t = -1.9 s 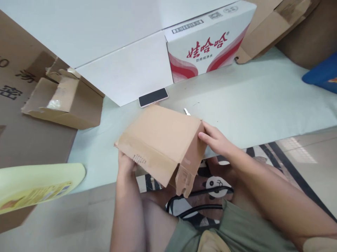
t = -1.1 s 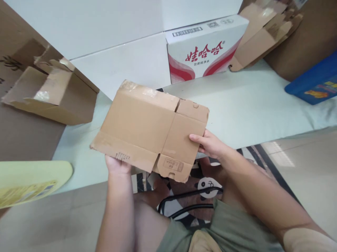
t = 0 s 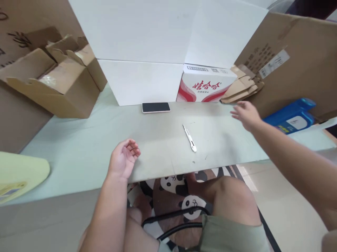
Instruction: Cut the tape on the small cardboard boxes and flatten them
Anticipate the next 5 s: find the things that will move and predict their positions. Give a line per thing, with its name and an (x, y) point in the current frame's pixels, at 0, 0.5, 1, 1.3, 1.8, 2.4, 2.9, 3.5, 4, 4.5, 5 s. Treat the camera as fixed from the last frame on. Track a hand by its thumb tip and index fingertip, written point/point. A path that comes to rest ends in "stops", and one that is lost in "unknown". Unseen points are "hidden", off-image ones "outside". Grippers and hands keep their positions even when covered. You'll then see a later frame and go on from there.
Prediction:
small brown cardboard box: (61, 87) (61, 87) (69, 98) (94, 115) (152, 146) (156, 149) (139, 152) (141, 132) (135, 135) (132, 129) (129, 128)
white utility knife: (190, 139) (190, 139) (190, 139) (190, 139) (190, 139) (190, 139) (190, 139) (190, 139) (190, 136) (188, 137) (183, 147)
left hand: (129, 141)/(131, 143) (80, 154)/(85, 156) (59, 154)/(63, 157) (46, 162)/(49, 167) (96, 140)/(108, 131) (134, 138)/(126, 126) (108, 139)/(112, 132) (123, 165)/(135, 152) (112, 142)/(131, 138) (115, 138)/(126, 132) (113, 139)/(126, 132)
right hand: (233, 106)/(236, 103) (120, 127)/(115, 122) (63, 111)/(54, 107) (117, 134)/(117, 135) (190, 163)/(183, 160) (191, 165)/(181, 150) (181, 159)/(174, 149) (180, 174)/(177, 149) (192, 143)/(190, 137) (194, 144)/(194, 150) (192, 151)/(183, 154)

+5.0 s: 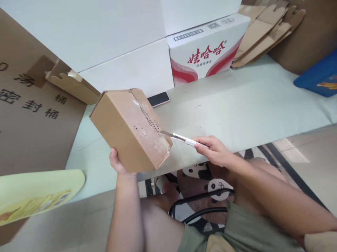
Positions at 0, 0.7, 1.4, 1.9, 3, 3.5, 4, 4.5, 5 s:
small brown cardboard box: (132, 131) (128, 130) (143, 135) (148, 140) stops
white utility knife: (185, 140) (186, 148) (192, 128) (192, 127) (190, 130) (191, 128) (188, 131) (189, 131) (191, 129)
left hand: (110, 149)/(123, 138) (110, 148)/(125, 136) (122, 147)/(130, 141) (128, 150)/(136, 144) stops
right hand: (193, 145)/(186, 148) (192, 150)/(184, 153) (202, 135)/(194, 139) (201, 135)/(193, 137) (200, 138)/(192, 139) (201, 137)/(193, 138) (197, 139)/(189, 140) (198, 138)/(189, 140) (200, 137)/(192, 139)

